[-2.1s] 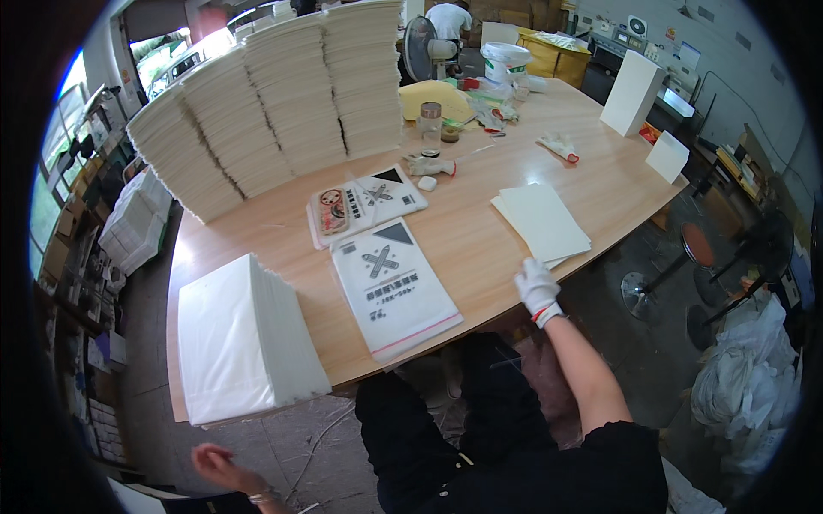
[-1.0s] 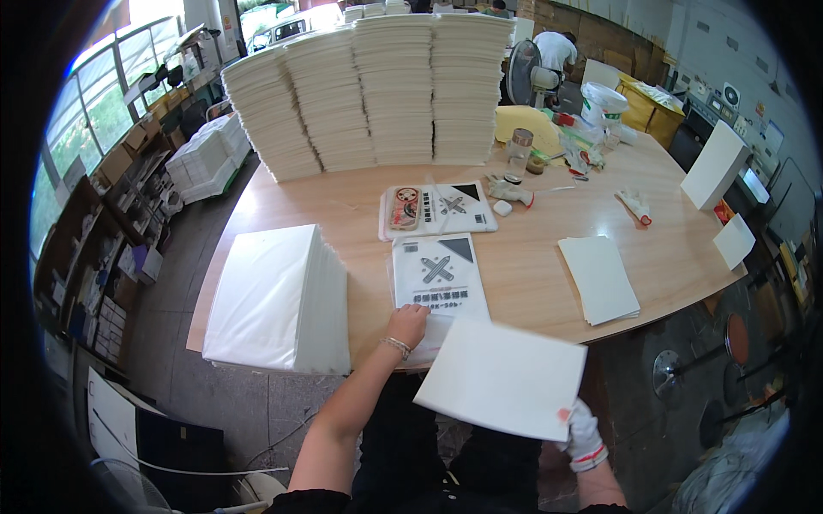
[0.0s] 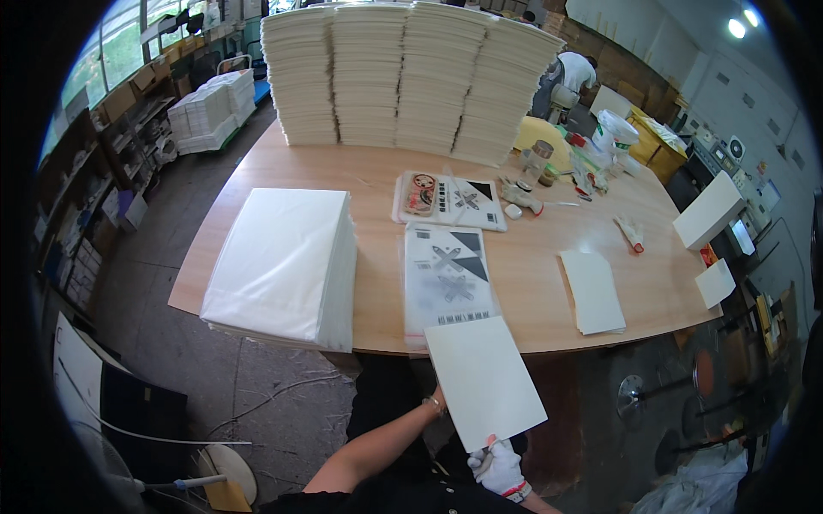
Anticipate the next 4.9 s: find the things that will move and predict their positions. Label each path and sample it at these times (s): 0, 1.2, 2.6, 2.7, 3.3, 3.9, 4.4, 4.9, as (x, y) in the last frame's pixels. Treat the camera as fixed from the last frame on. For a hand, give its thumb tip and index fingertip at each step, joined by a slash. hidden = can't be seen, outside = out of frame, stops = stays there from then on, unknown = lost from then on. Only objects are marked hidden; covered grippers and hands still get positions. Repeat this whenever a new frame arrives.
cream paper sheets: (485, 380) (466, 317) (278, 229) (279, 247) stops
clear printed plastic bag: (454, 296) (464, 325) (277, 229) (279, 247) stops
cream paper sheets: (593, 290) (593, 290) (593, 290) (593, 290) (593, 290) (609, 291) (492, 379) (503, 364)
clear printed plastic bag: (440, 251) (440, 251) (440, 251) (440, 251) (440, 251) (440, 251) (464, 282) (462, 272)
left hand: (472, 381)/(470, 374) (411, 380)/(426, 391) (200, 284)/(202, 260) (185, 283)/(183, 260) (378, 374)/(383, 372) (432, 319)/(432, 318) (419, 305)/(420, 299) (441, 327)/(437, 313)
right hand: (495, 435)/(488, 431) (560, 409)/(567, 407) (331, 300)/(320, 288) (312, 294)/(306, 285) (597, 340)/(593, 341) (615, 321)/(614, 320) (534, 409)/(524, 398) (521, 414)/(516, 410)

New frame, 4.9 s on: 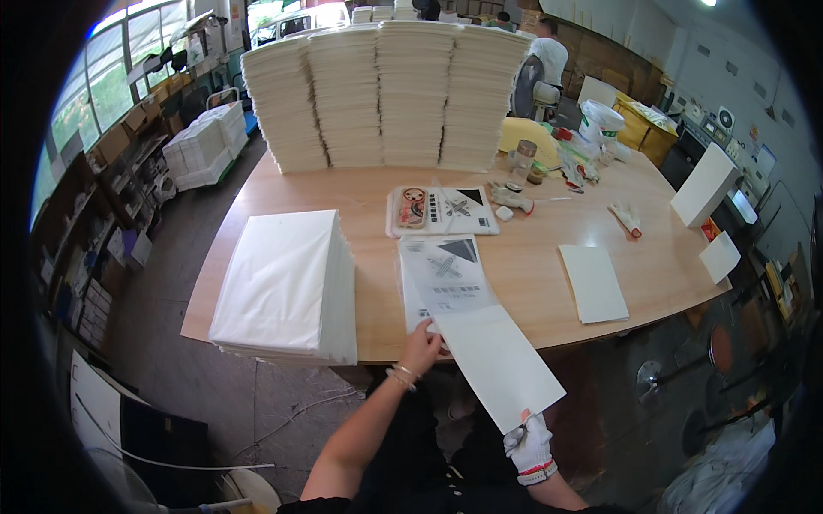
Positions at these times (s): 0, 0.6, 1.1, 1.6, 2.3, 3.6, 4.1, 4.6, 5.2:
cream paper sheets: (500, 364) (475, 345) (467, 318) (469, 324) (462, 326) (273, 278) stops
clear printed plastic bag: (449, 279) (472, 335) (469, 322) (473, 327) (467, 325) (273, 278) stops
cream paper sheets: (593, 283) (593, 283) (593, 283) (593, 283) (593, 283) (593, 283) (596, 281) (557, 325) (498, 370)
left hand: (439, 334)/(434, 321) (475, 397)/(475, 391) (436, 389)/(446, 392) (418, 393)/(425, 389) (413, 365)/(415, 377) (241, 385)/(244, 387) (426, 346)/(432, 328) (420, 320)/(421, 317) (426, 328)/(423, 325)
right hand: (527, 411)/(521, 408) (491, 399)/(480, 391) (449, 391)/(453, 386) (565, 407)/(567, 405) (506, 357)/(511, 362) (582, 323)/(577, 324) (607, 314)/(600, 318) (592, 364)/(585, 354) (522, 415)/(517, 413)

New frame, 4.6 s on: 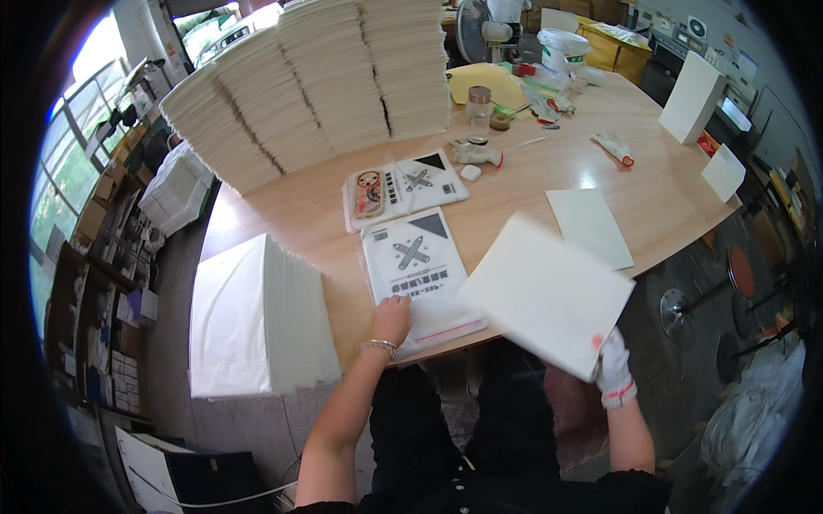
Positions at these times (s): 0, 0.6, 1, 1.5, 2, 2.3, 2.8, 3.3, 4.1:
cream paper sheets: (548, 296) (488, 358) (485, 359) (479, 358) (447, 306) (450, 306) (445, 306) (439, 309) (458, 306)
clear printed plastic bag: (420, 279) (414, 270) (415, 270) (444, 293) (447, 312) (451, 310) (446, 313) (438, 305) (456, 304)
left hand: (404, 311)/(405, 308) (408, 322)/(407, 317) (431, 331)/(416, 317) (478, 375)/(481, 367) (442, 386)/(449, 379) (429, 385)/(445, 383) (416, 386)/(414, 369) (405, 366)/(406, 374) (447, 365)/(435, 348)
right hand: (599, 331)/(590, 319) (526, 400)/(521, 398) (518, 406)/(511, 406) (503, 407)/(495, 400) (464, 383)/(465, 382) (464, 383)/(468, 382) (527, 363)/(524, 351) (499, 337)/(508, 339) (508, 352)/(519, 324)

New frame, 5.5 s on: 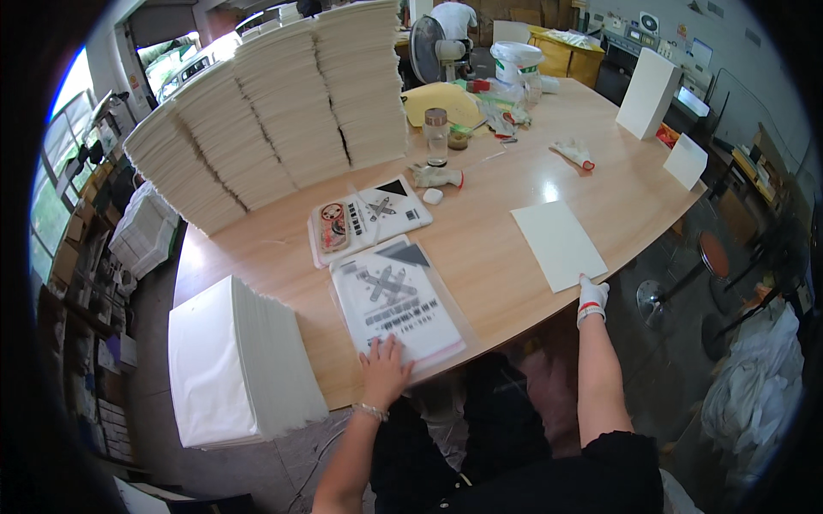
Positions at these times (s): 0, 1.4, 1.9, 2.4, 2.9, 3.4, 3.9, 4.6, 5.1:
cream paper sheets: (559, 244) (488, 381) (451, 366) (423, 329) (420, 335) (419, 333) (406, 332) (210, 363) (210, 363)
clear printed plastic bag: (401, 306) (398, 308) (436, 342) (425, 338) (422, 342) (420, 333) (406, 333) (210, 363) (210, 363)
left hand: (408, 366)/(396, 347) (437, 368)/(417, 352) (467, 400)/(465, 391) (425, 411)/(437, 406) (406, 420)/(416, 416) (401, 395)/(395, 397) (386, 381)/(380, 378) (194, 445)/(180, 432) (334, 483)/(330, 479)
right hand: (582, 276)/(601, 285) (535, 413)/(532, 404) (493, 409)/(484, 402) (439, 410)/(443, 405) (567, 375)/(567, 374) (481, 355)/(486, 356) (462, 357)/(457, 342) (414, 393)/(407, 379) (623, 382)/(624, 386)

